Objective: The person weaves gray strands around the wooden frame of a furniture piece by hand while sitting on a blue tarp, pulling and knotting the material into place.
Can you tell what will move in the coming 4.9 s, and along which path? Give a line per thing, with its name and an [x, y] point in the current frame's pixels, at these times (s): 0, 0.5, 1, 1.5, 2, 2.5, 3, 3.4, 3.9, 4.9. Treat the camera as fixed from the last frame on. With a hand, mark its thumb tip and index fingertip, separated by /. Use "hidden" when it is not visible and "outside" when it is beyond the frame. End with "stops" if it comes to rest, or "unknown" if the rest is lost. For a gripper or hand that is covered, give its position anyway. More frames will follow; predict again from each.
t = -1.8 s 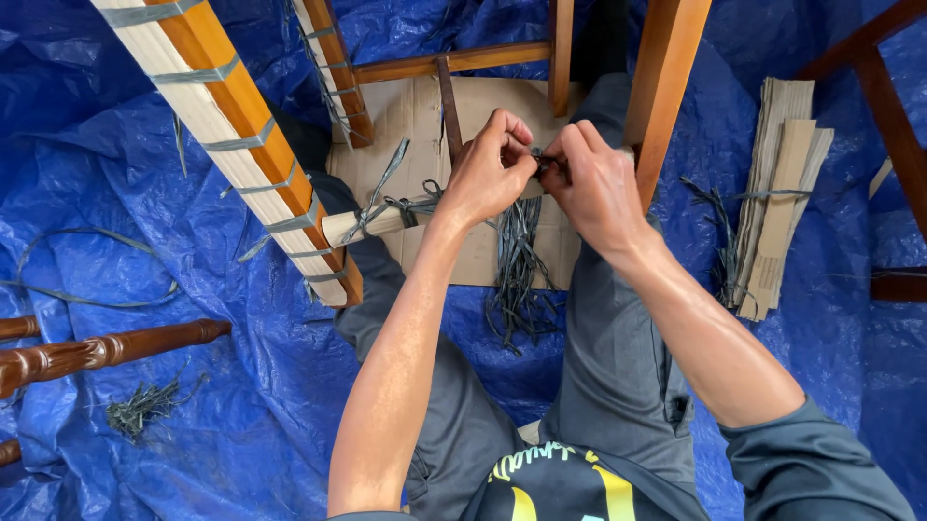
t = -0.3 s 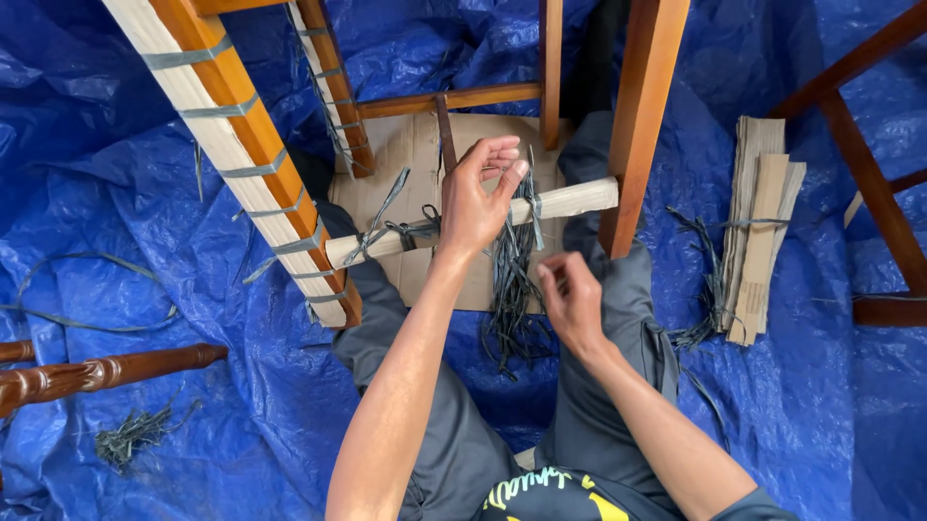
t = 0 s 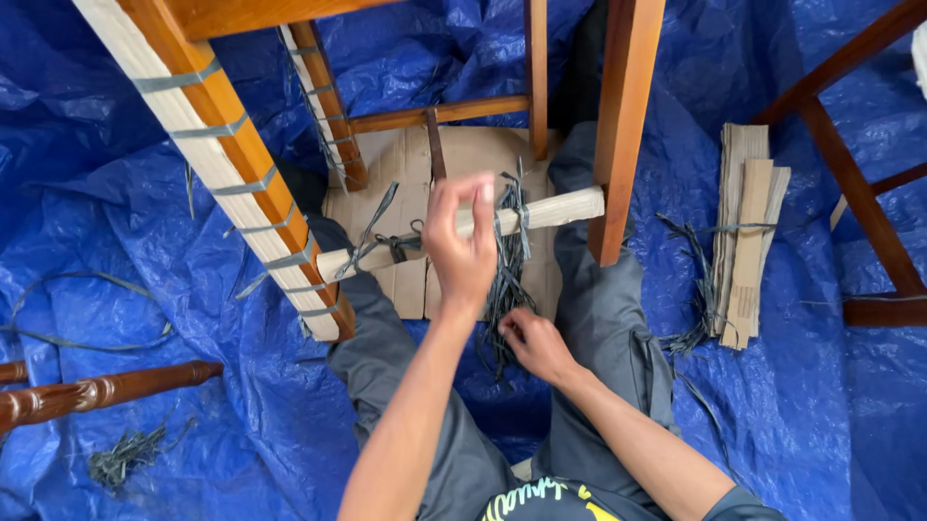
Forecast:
gray plastic strand: hidden hidden hidden hidden hidden [527, 283] [519, 286] [533, 281] [566, 220] [556, 199]
right hand: [507, 330]/[508, 324] [507, 342]/[506, 339] [509, 338]/[509, 334] [530, 296]/[529, 283] [529, 302]/[529, 293] [527, 285]/[530, 277] [532, 281]/[521, 280] [545, 259]/[532, 262] [566, 209]/[562, 216] [560, 219]/[549, 229]

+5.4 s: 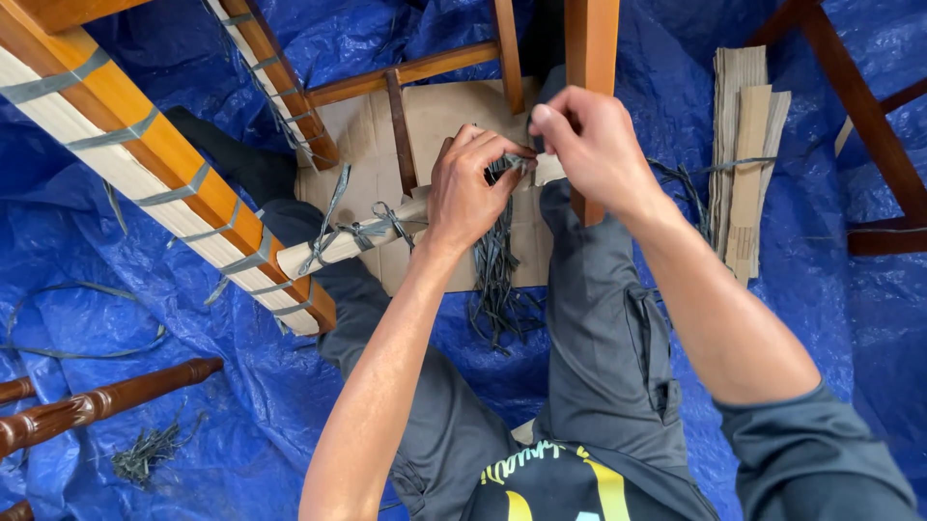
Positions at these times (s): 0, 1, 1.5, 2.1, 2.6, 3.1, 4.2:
gray plastic strand: [533, 153] [535, 172] [528, 175] [532, 174] [528, 174] [530, 155] [527, 161]
left hand: [524, 171]/[527, 158] [522, 148]/[506, 149] [513, 134]/[505, 142] [513, 128]/[509, 135] [516, 136]/[516, 135] [521, 149]/[526, 142] [517, 166]/[526, 141]
right hand: [540, 110]/[540, 129] [519, 197]/[520, 174] [538, 216]/[531, 228] [549, 198]/[555, 194] [542, 176]/[546, 169] [523, 148]/[523, 153] [527, 165]/[530, 162]

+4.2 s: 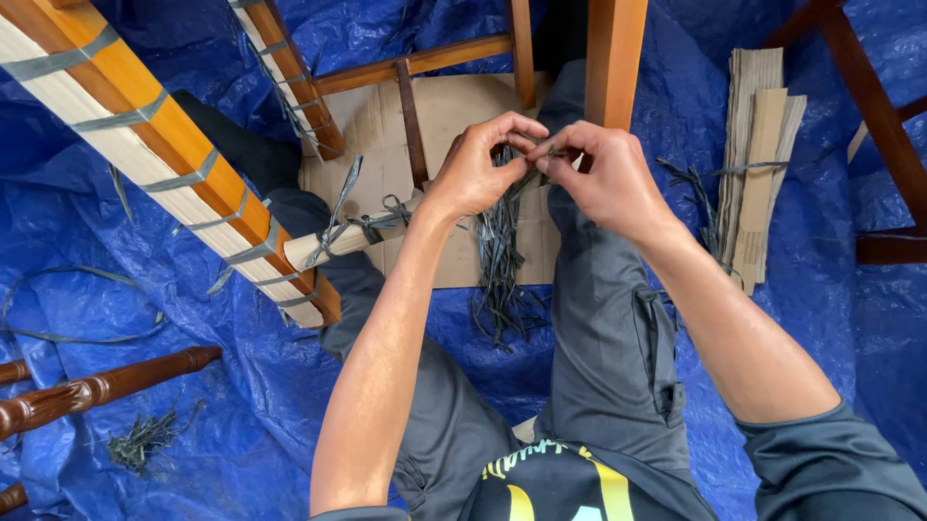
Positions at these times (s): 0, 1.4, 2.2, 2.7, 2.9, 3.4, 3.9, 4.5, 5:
gray plastic strand: [542, 156] [542, 172] stops
gray plastic strand: hidden hidden hidden hidden hidden [469, 311] [504, 302] [571, 191] [564, 182]
left hand: [531, 161]/[542, 135] [534, 128]/[508, 115] [484, 141]/[482, 121] [461, 311]/[463, 307] [464, 309]/[466, 307] [461, 298]/[472, 295] [499, 317]/[503, 325] [572, 171]/[576, 144] [566, 173]/[549, 152]
right hand: [542, 160]/[545, 157] [552, 206]/[561, 205] [535, 253]/[529, 250] [501, 291]/[505, 277] [499, 299]/[503, 282] [481, 351]/[471, 329] [518, 280]/[504, 285] [558, 184]/[546, 190] [573, 175]/[560, 184]

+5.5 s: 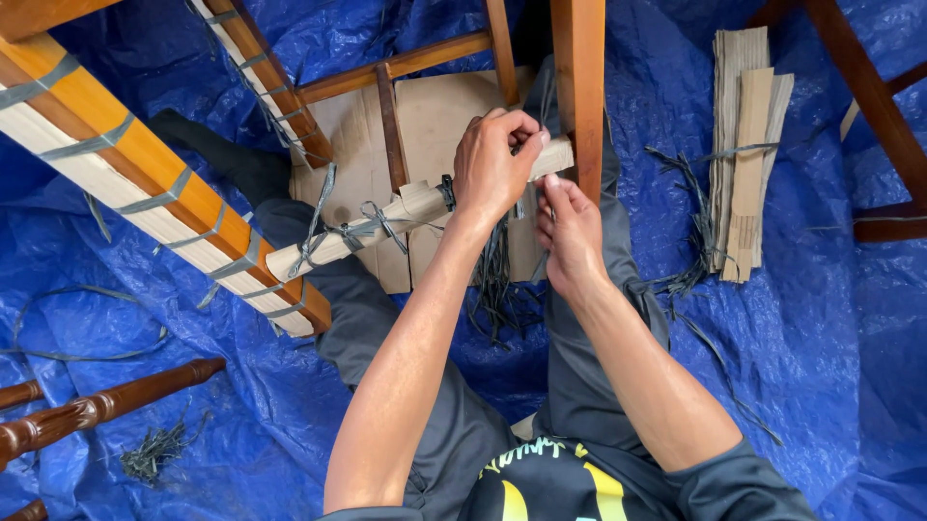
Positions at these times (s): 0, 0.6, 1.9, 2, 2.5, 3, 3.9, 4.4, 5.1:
gray plastic strand: [546, 171] [556, 151] [555, 146] [561, 152] [552, 144] [547, 147] [549, 147] [558, 133] [539, 157]
left hand: [546, 136]/[536, 141] [545, 166]/[544, 152] [542, 130]/[538, 125] [542, 130]/[539, 123] [553, 147]/[550, 137] [510, 113]/[527, 81] [545, 130]/[537, 131] [554, 139]/[552, 111] [527, 101]/[523, 102]
right hand: [554, 178]/[544, 189] [576, 113]/[572, 133] [553, 162]/[561, 161] [556, 169]/[564, 168] [548, 147]/[549, 145] [558, 144]/[552, 164] [556, 145]/[564, 142] [551, 151]/[565, 149] [556, 202]/[561, 204]

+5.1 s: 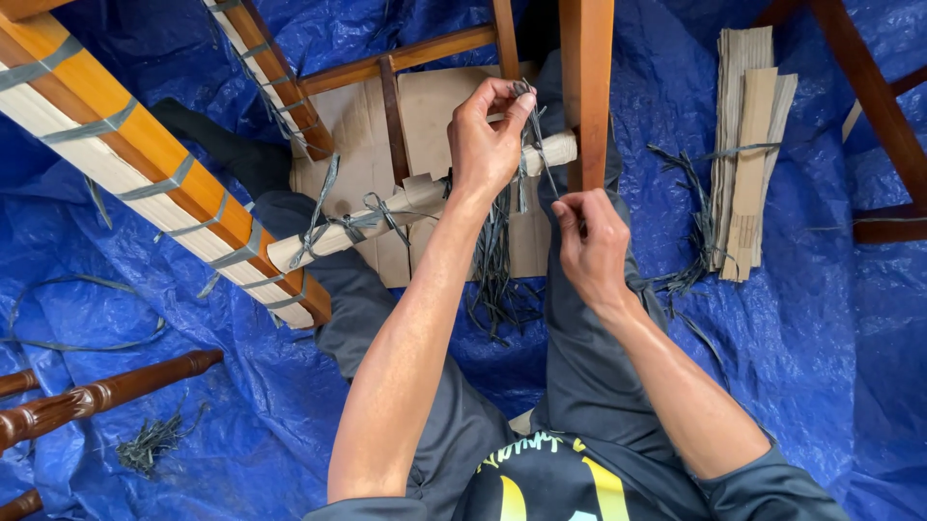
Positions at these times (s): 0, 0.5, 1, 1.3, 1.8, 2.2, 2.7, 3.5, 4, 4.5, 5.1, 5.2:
gray plastic strand: [543, 153] [566, 139] [554, 134] [551, 132] [553, 130] [553, 135] [546, 137] [555, 144] [546, 154] [548, 146] [547, 155] [545, 158]
left hand: [532, 97]/[528, 97] [562, 152]/[564, 133] [556, 141]/[554, 136] [555, 141]/[555, 138] [550, 135]/[550, 131] [547, 130]/[548, 128] [548, 131]/[552, 122] [532, 145]/[549, 119] [542, 154]/[543, 133] [536, 134]/[543, 131] [538, 141]/[532, 143] [537, 142]/[530, 142]
right hand: [560, 200]/[565, 202] [581, 141]/[587, 151] [559, 148]/[556, 142] [551, 146]/[552, 139] [548, 149]/[552, 152] [552, 140]/[552, 142] [544, 154]/[545, 148] [561, 145]/[554, 156] [554, 160]/[554, 154] [551, 145]/[560, 139] [550, 161]/[564, 161] [551, 169]/[566, 168]

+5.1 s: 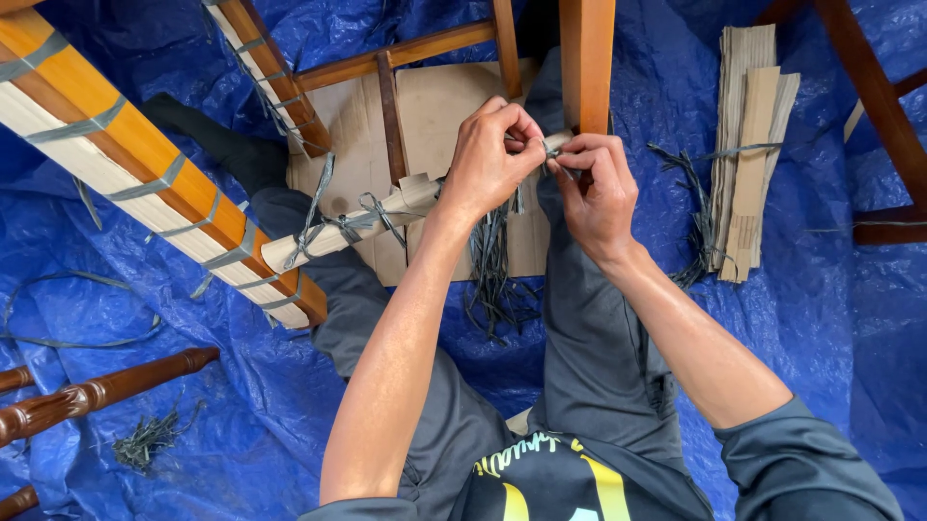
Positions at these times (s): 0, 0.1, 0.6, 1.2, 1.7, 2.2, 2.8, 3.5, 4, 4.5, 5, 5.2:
gray plastic strand: [550, 153] [549, 157] [550, 167] [552, 195] stops
bundle of gray plastic strands: [488, 250] [488, 250] [488, 250] [488, 250] [488, 250] [500, 264] [506, 266] [503, 268] [492, 267] stops
left hand: [541, 140]/[535, 142] [540, 140]/[533, 141] [539, 140]/[531, 141] [545, 319]/[545, 308] [495, 335]/[484, 317] [514, 337]/[508, 324] [518, 324]/[513, 317] [514, 324]/[509, 317] [498, 324]/[495, 316] [488, 322]/[485, 313] stops
right hand: [553, 160]/[568, 160] [554, 168]/[569, 167] [555, 185]/[569, 185] [537, 291]/[540, 281] [507, 314]/[511, 295] [512, 281]/[535, 259] [500, 288]/[520, 269] [492, 298]/[509, 286] [497, 296]/[507, 276] [730, 232]/[752, 222] [744, 237]/[760, 229] [749, 231]/[756, 226]

